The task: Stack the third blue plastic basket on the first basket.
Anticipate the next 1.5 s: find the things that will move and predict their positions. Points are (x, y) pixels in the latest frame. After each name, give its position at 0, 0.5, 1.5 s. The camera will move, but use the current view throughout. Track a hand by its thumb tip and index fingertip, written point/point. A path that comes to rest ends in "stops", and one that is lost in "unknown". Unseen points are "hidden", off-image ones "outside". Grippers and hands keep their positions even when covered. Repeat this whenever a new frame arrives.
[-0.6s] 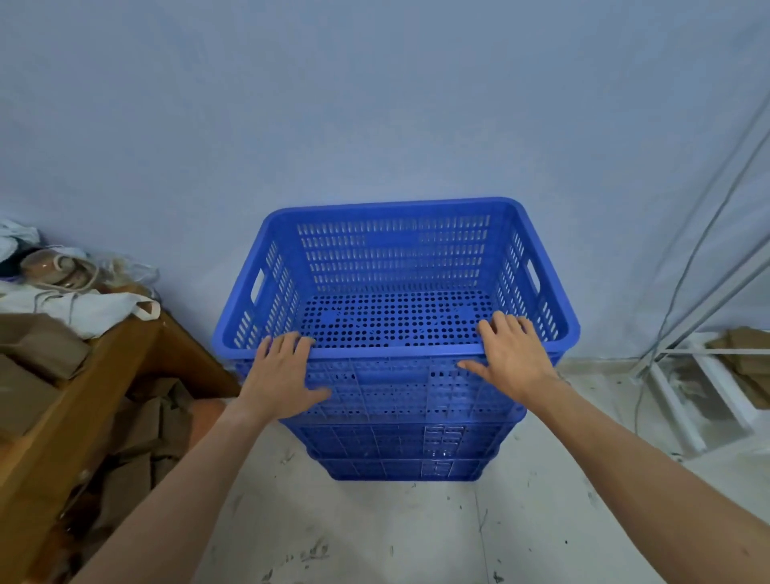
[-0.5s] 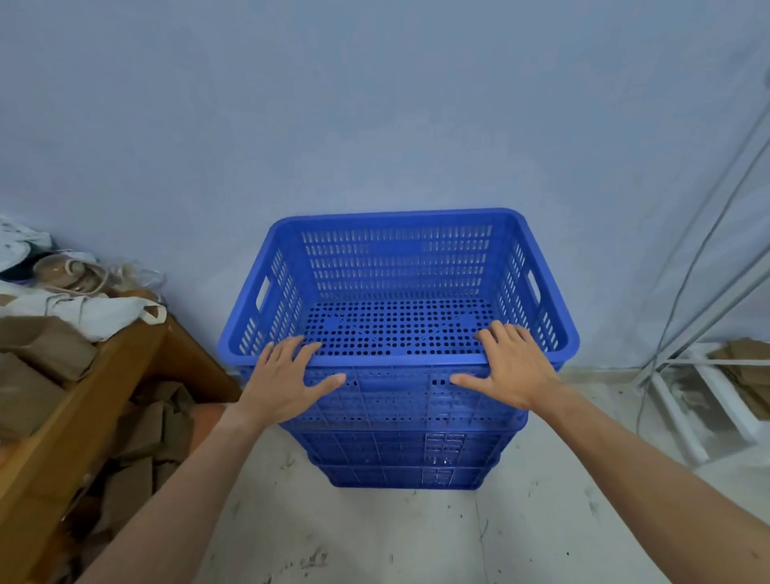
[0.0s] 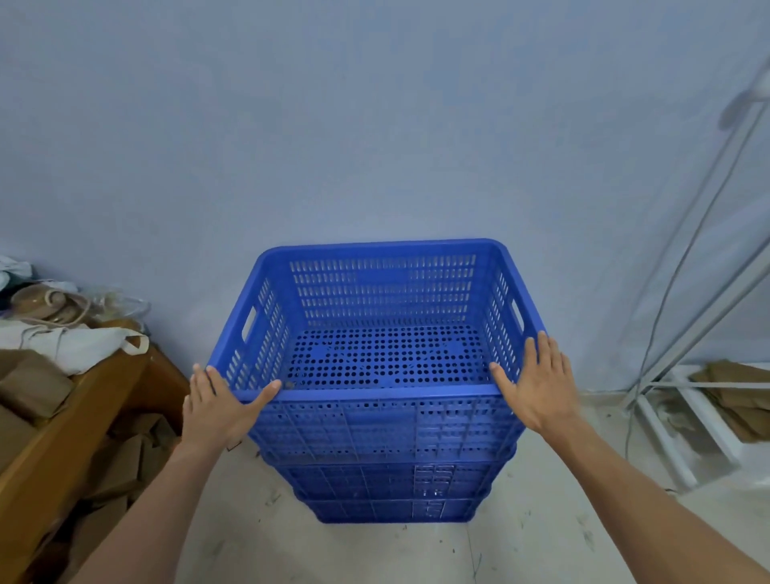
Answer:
left hand: (279, 384)/(208, 369) (286, 389)/(215, 364) (300, 411)/(280, 375)
right hand: (498, 362)/(536, 340) (495, 363)/(533, 337) (456, 415)/(448, 368)

